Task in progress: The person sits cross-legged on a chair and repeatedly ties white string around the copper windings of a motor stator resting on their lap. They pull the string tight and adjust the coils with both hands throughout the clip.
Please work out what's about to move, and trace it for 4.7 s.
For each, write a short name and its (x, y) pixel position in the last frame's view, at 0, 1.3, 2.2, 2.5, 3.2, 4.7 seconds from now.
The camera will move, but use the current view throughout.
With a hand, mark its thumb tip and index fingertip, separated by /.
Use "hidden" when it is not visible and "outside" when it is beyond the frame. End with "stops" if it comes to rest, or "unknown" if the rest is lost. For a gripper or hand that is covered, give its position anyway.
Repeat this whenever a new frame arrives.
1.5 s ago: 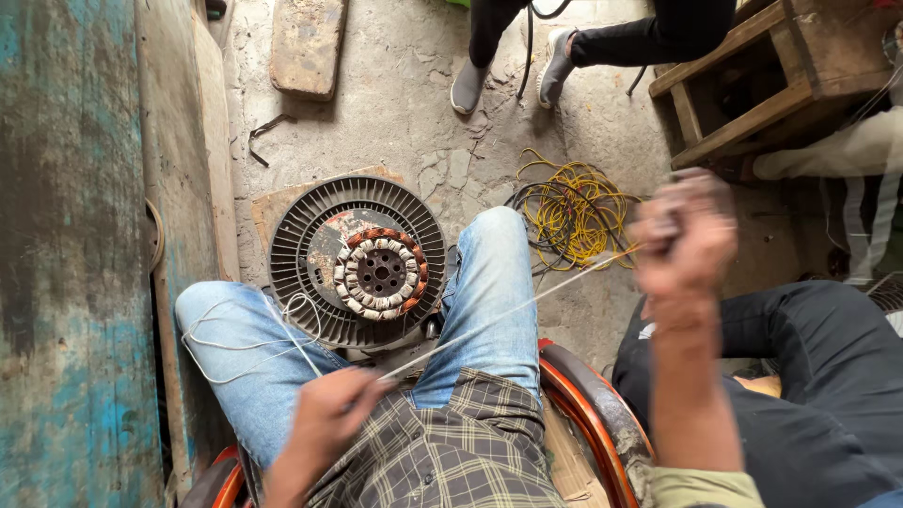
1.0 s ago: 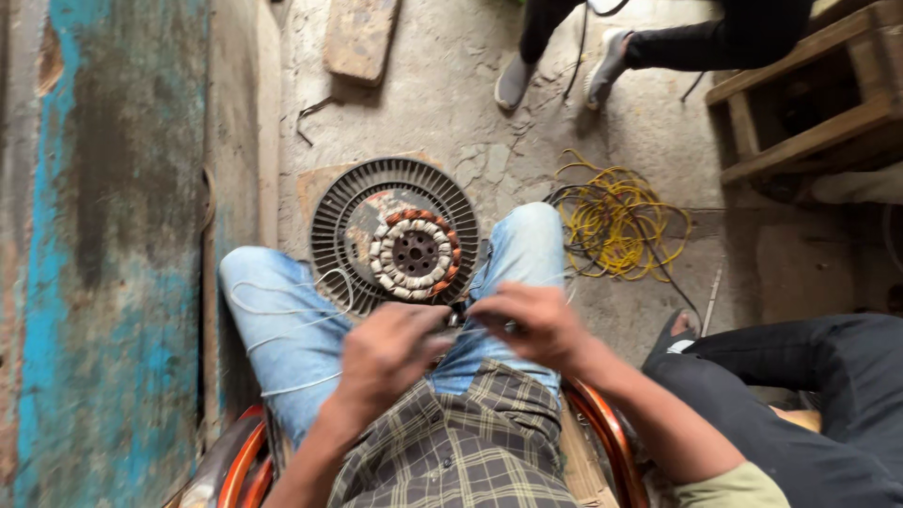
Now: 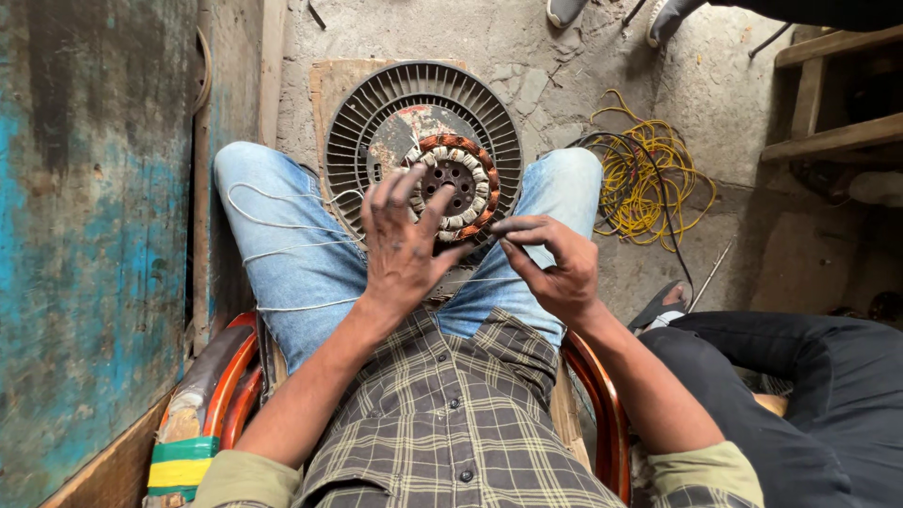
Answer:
white string: (310, 247) (305, 241) (301, 244) (306, 255) (352, 250) (337, 244)
left hand: (470, 253)/(445, 190) (446, 256)/(418, 244) (427, 249)/(413, 244) (444, 268)/(448, 258) (447, 295)/(452, 281) (424, 273)/(435, 295)
right hand: (504, 245)/(511, 238) (479, 233)/(488, 228) (464, 227)/(463, 213) (459, 237)/(457, 219) (424, 380)/(387, 368) (508, 266)/(518, 238)

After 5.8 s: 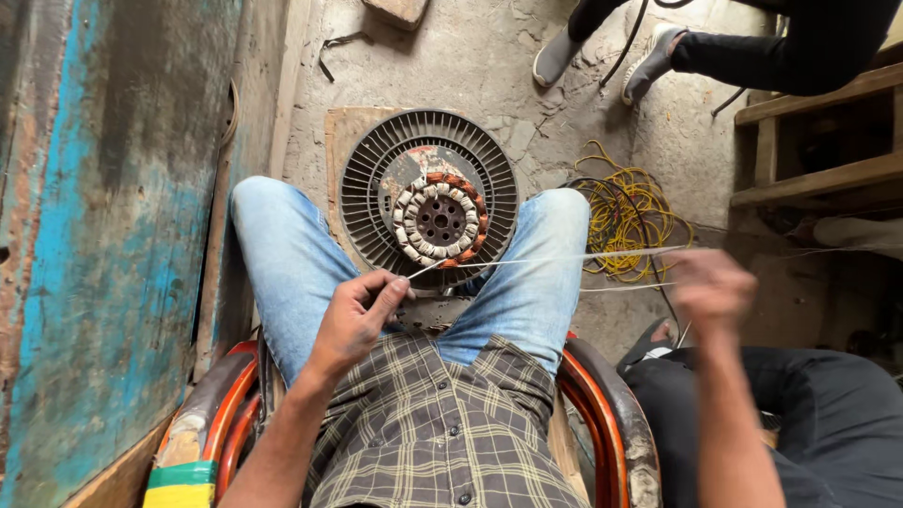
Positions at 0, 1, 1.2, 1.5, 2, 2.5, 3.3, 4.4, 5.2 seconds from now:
white string: (501, 262) (507, 271) (473, 270) (451, 275) (457, 270) (446, 219) (457, 212) (457, 264) (455, 270)
left hand: (405, 285)/(413, 300) (423, 294)/(431, 309) (431, 298)/(440, 313) (427, 285)/(435, 302) (397, 196)/(380, 153) (460, 277)/(409, 193) (462, 267)/(462, 252) (454, 263)/(455, 248) (454, 256)/(455, 243)
right hand: (671, 279)/(660, 261) (668, 269)/(686, 251) (503, 295)/(505, 271) (459, 293)/(451, 275) (466, 290)/(461, 280) (452, 258)/(446, 249) (463, 236)/(464, 222) (464, 285)/(466, 270) (434, 320)/(442, 318)

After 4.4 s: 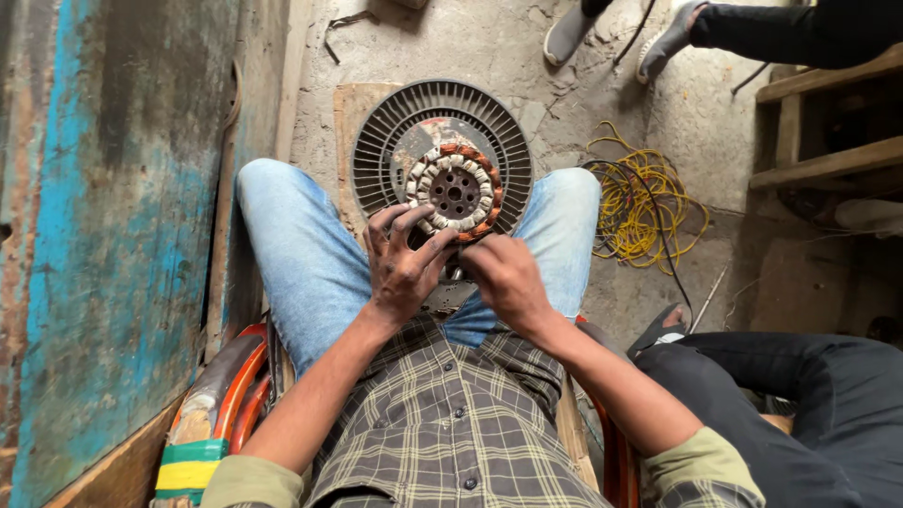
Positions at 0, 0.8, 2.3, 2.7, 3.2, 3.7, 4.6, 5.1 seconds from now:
white string: (454, 251) (452, 257) (463, 316) (454, 231) (428, 249) (377, 254) (321, 240) (336, 227)
left hand: (452, 251)/(452, 235) (451, 243)/(451, 230) (448, 334)/(448, 299) (278, 252)/(250, 233) (260, 270)/(265, 251) (339, 284)/(360, 271) (363, 287)/(329, 242) (334, 253)/(303, 221)
right hand: (462, 273)/(464, 257) (431, 309)/(439, 306) (484, 324)/(483, 308) (600, 236)/(601, 230) (561, 243)/(562, 235) (510, 271)/(515, 257) (488, 291)/(487, 276) (506, 267)/(506, 254)

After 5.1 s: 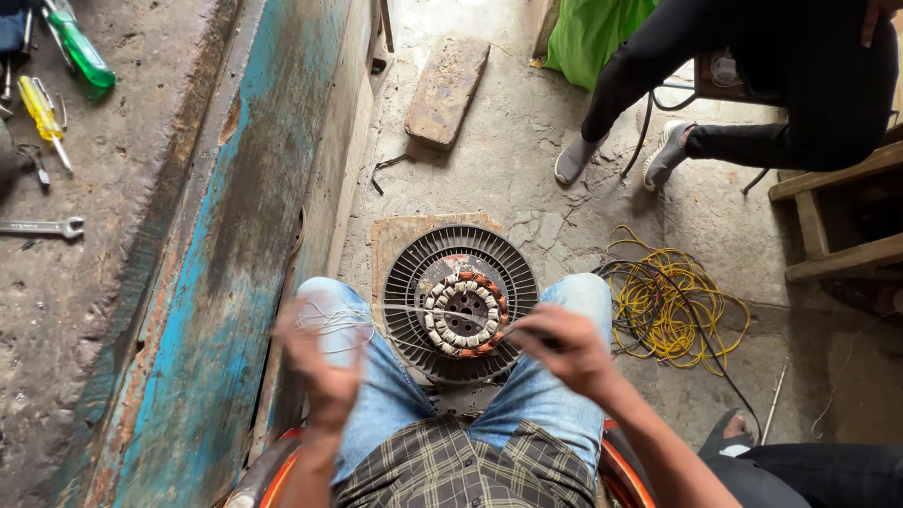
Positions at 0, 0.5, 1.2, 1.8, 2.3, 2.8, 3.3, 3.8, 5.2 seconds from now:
white string: (360, 316) (354, 328) (355, 321) (349, 325) (346, 324) (338, 324) (340, 312) (338, 309) (333, 308)
left hand: (358, 338)/(333, 312) (409, 371)/(419, 381) (484, 384)/(475, 361) (494, 408)/(480, 391) (461, 370)/(457, 373) (463, 372)/(458, 370) (474, 370)/(460, 365) (463, 352)/(451, 342) (457, 348)/(446, 339)
right hand: (511, 342)/(509, 330) (529, 337)/(527, 325) (519, 340)/(517, 312) (481, 366)/(494, 367) (484, 381)/(481, 365) (499, 373)/(500, 360) (504, 358)/(512, 351) (498, 332)/(505, 327) (500, 333)/(511, 330)

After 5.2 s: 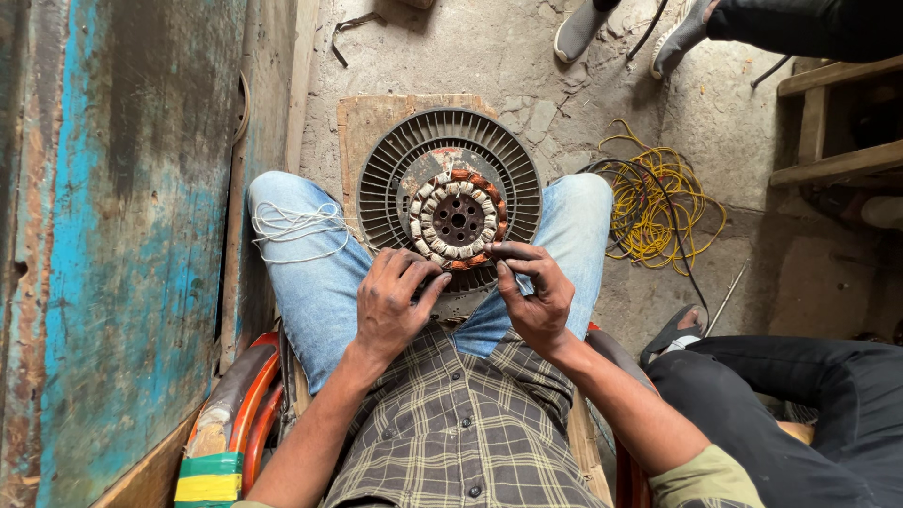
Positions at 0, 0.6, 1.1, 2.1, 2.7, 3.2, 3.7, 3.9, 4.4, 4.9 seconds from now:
white string: (308, 230) (310, 230) (308, 230) (302, 229) (299, 230) (298, 232) (299, 232) (302, 229) (311, 231) (326, 242)
left hand: (448, 280)/(437, 270) (462, 266)/(459, 241) (464, 265)/(462, 252) (438, 279)/(431, 259) (441, 281)/(436, 261) (442, 283)/(436, 262) (448, 281)/(456, 270) (452, 280)/(461, 277) (456, 306)/(450, 293) (438, 319)/(439, 314)
right hand: (498, 267)/(511, 264) (494, 272)/(508, 269) (497, 275)/(511, 272) (507, 252)/(511, 247) (490, 259)/(493, 248) (490, 260)/(490, 251) (469, 256)/(470, 242) (472, 254)/(473, 243) (456, 293)/(453, 278) (466, 300)/(457, 281)

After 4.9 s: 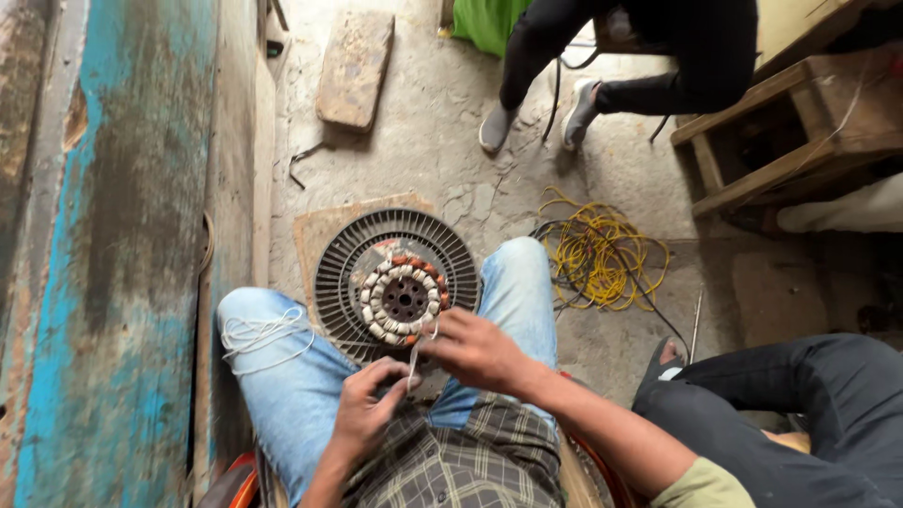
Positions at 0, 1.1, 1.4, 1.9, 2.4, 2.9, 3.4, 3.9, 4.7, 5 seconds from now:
white string: (289, 336) (398, 344) (403, 345) (470, 346) (460, 331) (445, 342) (472, 324) (401, 341) (398, 310) (409, 306)
left hand: (412, 384)/(412, 378) (392, 369)/(397, 375) (392, 367)/(397, 374) (393, 366)/(397, 373) (387, 368)/(392, 376) (394, 371)/(399, 375) (383, 372)/(385, 373) (390, 361)/(404, 352) (405, 340)/(362, 283) (420, 330)/(375, 289)
right hand: (430, 359)/(417, 343) (584, 299)/(583, 273) (460, 348)/(471, 343) (690, 295)/(692, 280) (596, 312)/(587, 301) (520, 332)/(522, 303) (608, 309)/(616, 299) (450, 350)/(434, 336) (412, 319)/(404, 311) (413, 308)/(412, 294)

